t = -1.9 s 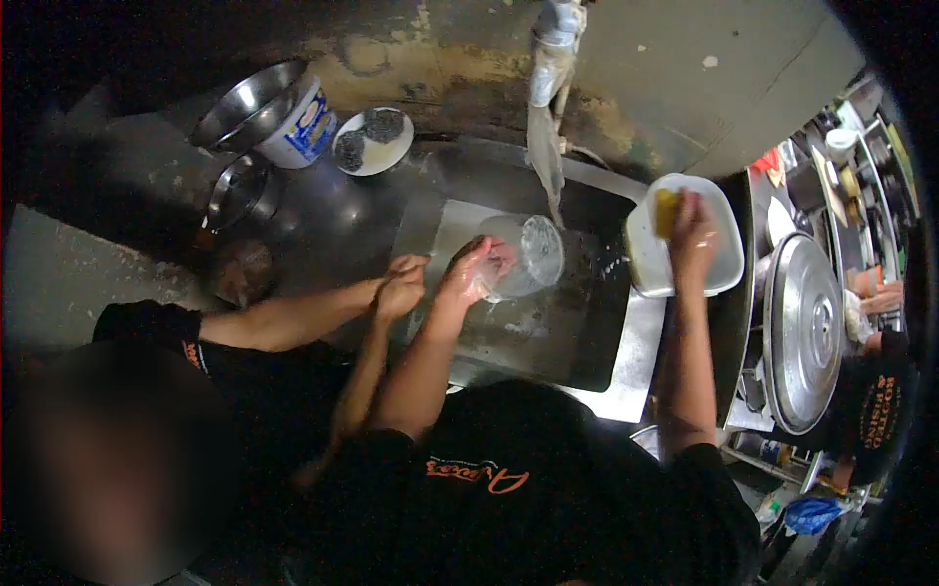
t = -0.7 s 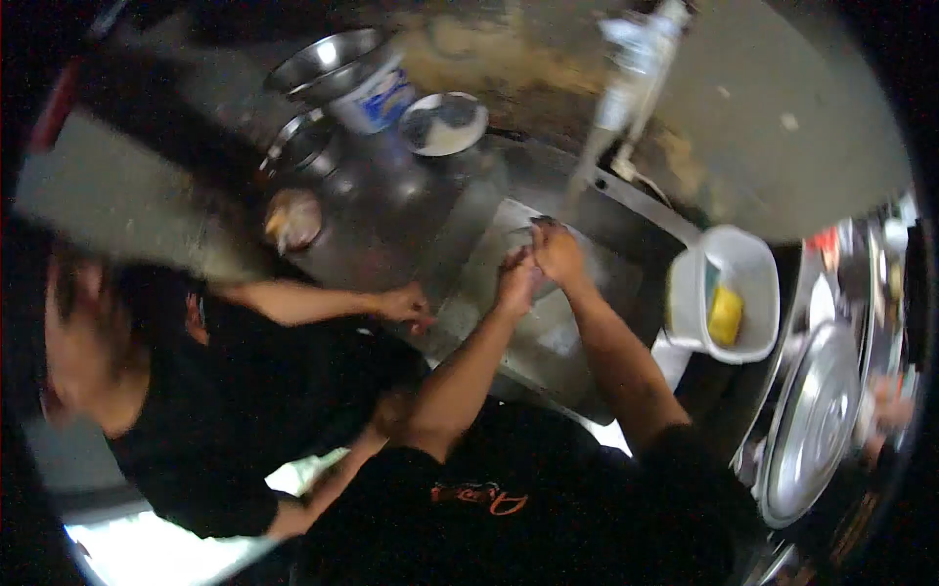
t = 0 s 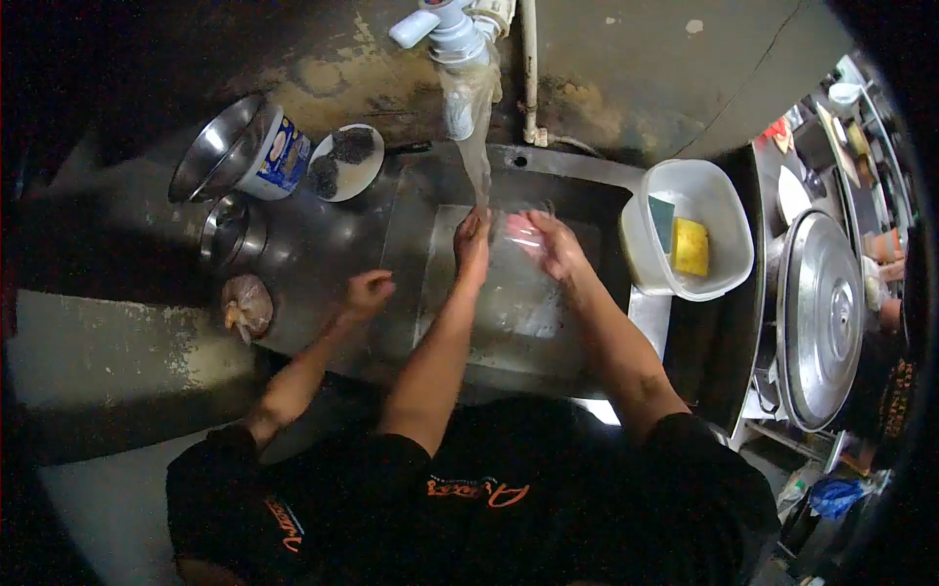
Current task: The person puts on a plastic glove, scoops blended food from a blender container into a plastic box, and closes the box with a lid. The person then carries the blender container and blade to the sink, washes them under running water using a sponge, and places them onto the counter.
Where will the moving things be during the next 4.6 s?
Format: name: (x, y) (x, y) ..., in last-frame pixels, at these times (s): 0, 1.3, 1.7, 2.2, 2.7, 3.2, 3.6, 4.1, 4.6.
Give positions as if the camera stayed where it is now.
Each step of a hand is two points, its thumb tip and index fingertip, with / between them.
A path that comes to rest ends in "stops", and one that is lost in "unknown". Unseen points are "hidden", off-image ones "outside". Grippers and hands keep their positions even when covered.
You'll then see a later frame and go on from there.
clear glass blender bowl: (519, 239) (523, 262) (457, 237) (508, 256) (506, 224) (487, 233) (505, 248) (471, 222) (477, 239)
left hand: (482, 211)/(486, 208) (492, 231)/(507, 240) (442, 232)/(455, 226) (474, 212)/(475, 226) (458, 216)/(487, 219) (443, 218)/(474, 226) (487, 207)/(507, 226) (467, 212)/(480, 205) (484, 228)/(491, 229)
right hand: (533, 212)/(522, 215) (563, 222)/(549, 235) (459, 229)/(476, 215) (555, 254)/(528, 253) (476, 234)/(475, 229) (483, 274)/(477, 257) (558, 246)/(537, 253) (479, 207)/(490, 195) (454, 240)/(460, 216)

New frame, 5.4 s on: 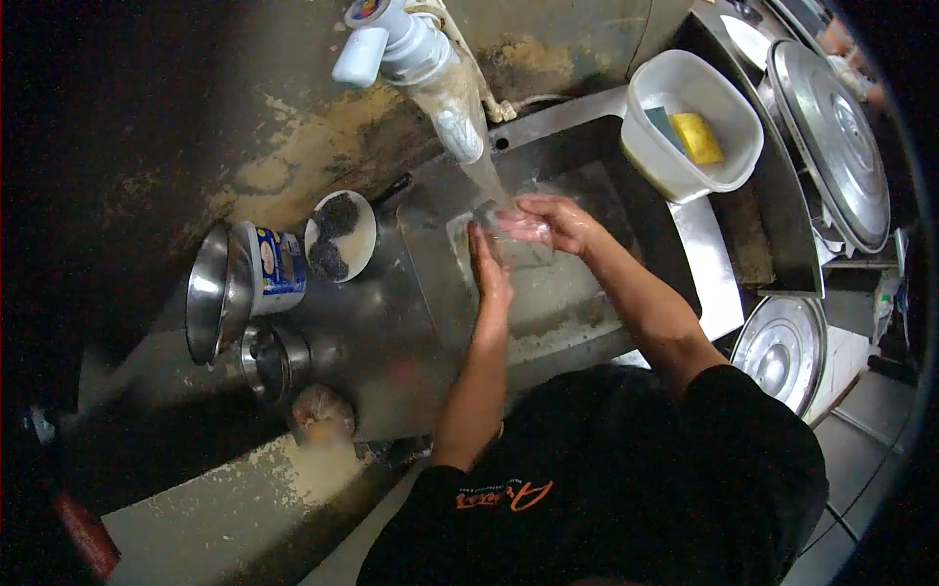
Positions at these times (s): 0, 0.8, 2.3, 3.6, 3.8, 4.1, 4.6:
clear glass blender bowl: (515, 234) (547, 229) (515, 319) (802, 479) (825, 510) (857, 474) (887, 391)
white plastic tap handle: (368, 29) (368, 29) outside hidden hidden hidden (409, 48)
left hand: (472, 231)/(482, 224) (501, 219)/(522, 213) (483, 350)/(482, 336) (791, 493)/(804, 485) (825, 504)/(826, 506) (856, 477)/(856, 473) (885, 420)/(885, 421)
right hand: (523, 209)/(508, 208) (600, 211)/(584, 217) (353, 19)/(363, 16) (816, 463)/(802, 475) (815, 477)/(809, 475) (833, 489)/(830, 480) (896, 382)/(878, 385)

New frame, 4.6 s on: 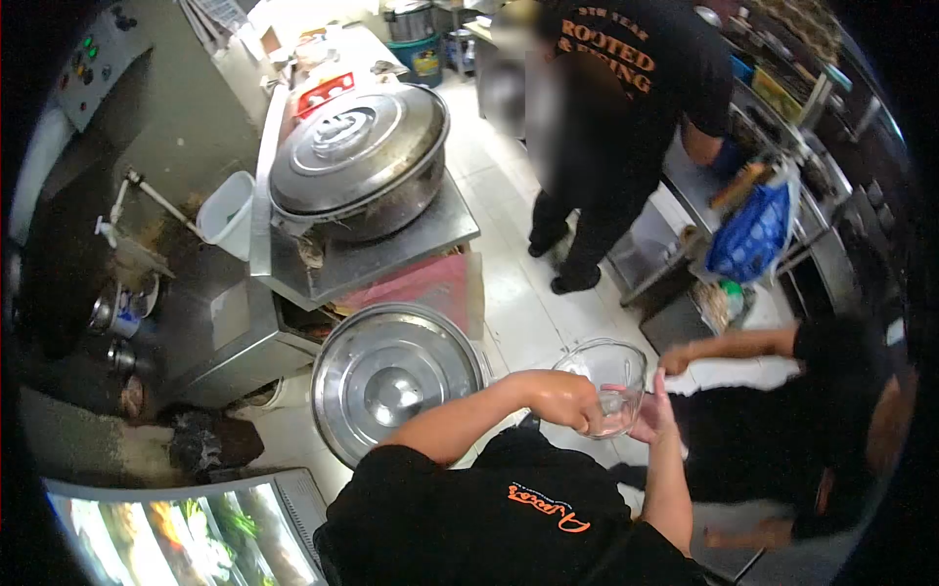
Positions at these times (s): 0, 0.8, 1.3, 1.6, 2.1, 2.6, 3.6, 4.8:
clear glass blender bowl: (602, 385) (516, 133) (477, 116) (485, 115) (518, 111) (515, 102) (446, 34) (345, 42)
clear blender lid with white blade: (343, 135) (339, 130) (333, 167) (339, 161) (297, 122) (341, 56) (361, 62) (344, 59)
left hand: (579, 432)/(591, 436) (370, 106)/(341, 110) (341, 127)/(308, 132) (339, 127)/(324, 126) (274, 106)/(257, 118) (344, 32)/(336, 39) (354, 49)/(350, 54) (343, 52)/(336, 60)
right hand: (665, 368)/(607, 386) (539, 146)/(526, 138) (488, 122)/(487, 126) (496, 119)/(495, 127) (526, 110)/(529, 115) (518, 98)/(521, 102) (450, 31)/(454, 35) (351, 35)/(348, 41)

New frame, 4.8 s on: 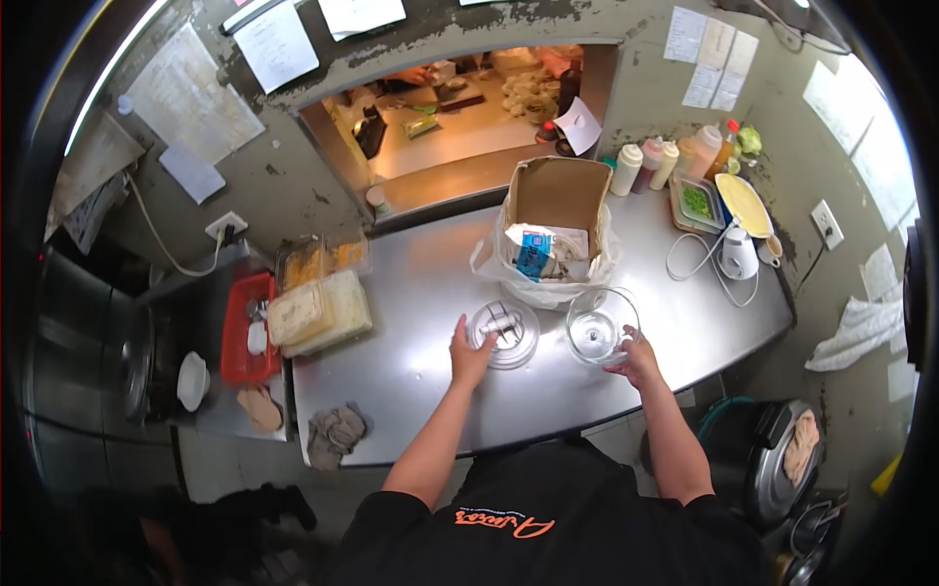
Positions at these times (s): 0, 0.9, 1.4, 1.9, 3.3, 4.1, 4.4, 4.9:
left hand: (493, 335)/(462, 317) (526, 502)/(526, 500) (520, 513)/(521, 507) (519, 520)/(514, 521) (500, 507)/(511, 508) (494, 496)/(508, 495) (465, 465)/(481, 468) (466, 466)/(463, 468)
right hand: (620, 342)/(624, 329) (669, 496)/(665, 488) (669, 495)/(660, 488) (674, 485)/(667, 483) (649, 441)/(640, 449) (639, 442)/(642, 447) (622, 428)/(623, 431) (642, 421)/(643, 422)

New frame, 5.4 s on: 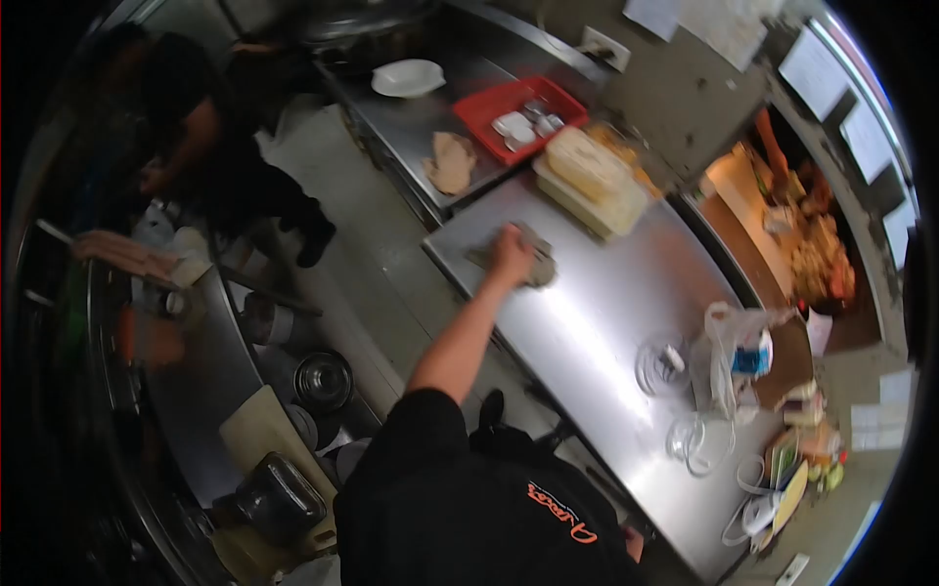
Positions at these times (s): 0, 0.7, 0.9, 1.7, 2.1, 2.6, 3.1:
gray rag: (521, 258) (536, 235) (512, 214) (516, 230) stops
left hand: (526, 241)/(518, 232) (567, 272)/(568, 243) (537, 254)/(536, 223) (468, 424)/(456, 416) (442, 386)/(435, 387) (490, 419)/(480, 418) (639, 495)/(629, 490)
right hand: (616, 530)/(616, 528) (615, 463)/(618, 460) (612, 466)/(615, 462) (598, 473)/(604, 466) (606, 462)/(609, 459) outside outside

